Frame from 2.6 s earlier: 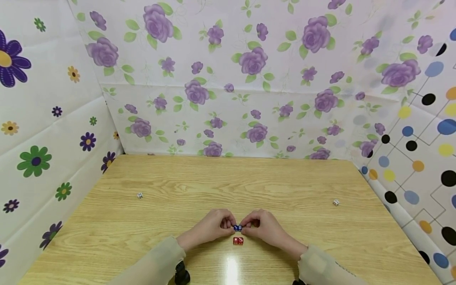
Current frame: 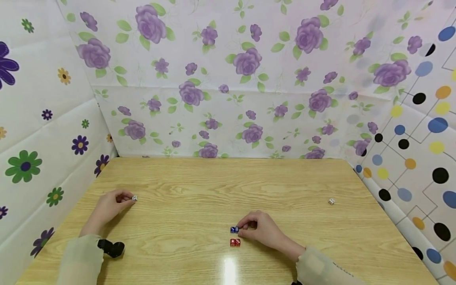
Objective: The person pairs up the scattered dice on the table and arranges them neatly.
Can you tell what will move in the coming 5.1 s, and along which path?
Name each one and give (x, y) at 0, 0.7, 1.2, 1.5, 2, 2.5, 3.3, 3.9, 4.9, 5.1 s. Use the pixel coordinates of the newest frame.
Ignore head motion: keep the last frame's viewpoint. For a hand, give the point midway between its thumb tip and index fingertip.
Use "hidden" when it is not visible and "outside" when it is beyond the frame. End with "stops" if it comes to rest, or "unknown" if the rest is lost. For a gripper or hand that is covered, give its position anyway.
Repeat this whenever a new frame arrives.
white die: (135, 198) (151, 198) (178, 199) (192, 201) (206, 204) (216, 208) (226, 213) (232, 217) stops
left hand: (136, 199) (152, 198) (178, 200) (191, 202) (204, 204) (214, 208) (223, 213) (228, 217) stops

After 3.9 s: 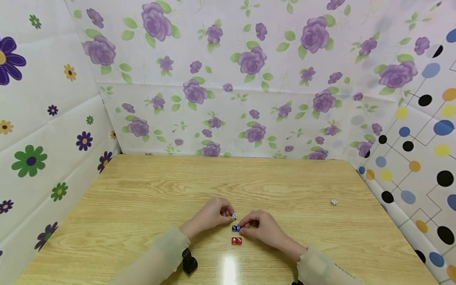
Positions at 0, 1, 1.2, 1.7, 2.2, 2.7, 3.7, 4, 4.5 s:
white die: (333, 202) (333, 202) (333, 202) (333, 202) (333, 202) (333, 202) (334, 203) (332, 202) (312, 201)
right hand: (236, 226) (236, 226) (237, 226) (251, 211) (297, 185) (324, 190) (327, 202) (325, 201) (305, 201)

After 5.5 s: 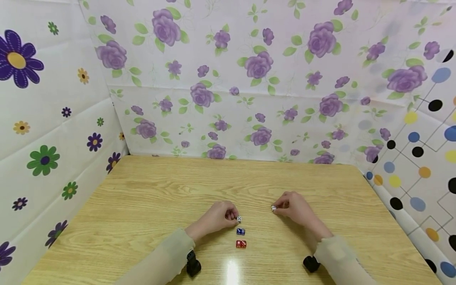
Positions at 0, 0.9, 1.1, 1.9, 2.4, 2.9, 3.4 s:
white die: (274, 208) (267, 209) (266, 209) (248, 217) (244, 219) stops
right hand: (269, 207) (263, 210) (261, 210) (245, 217) (241, 219) stops

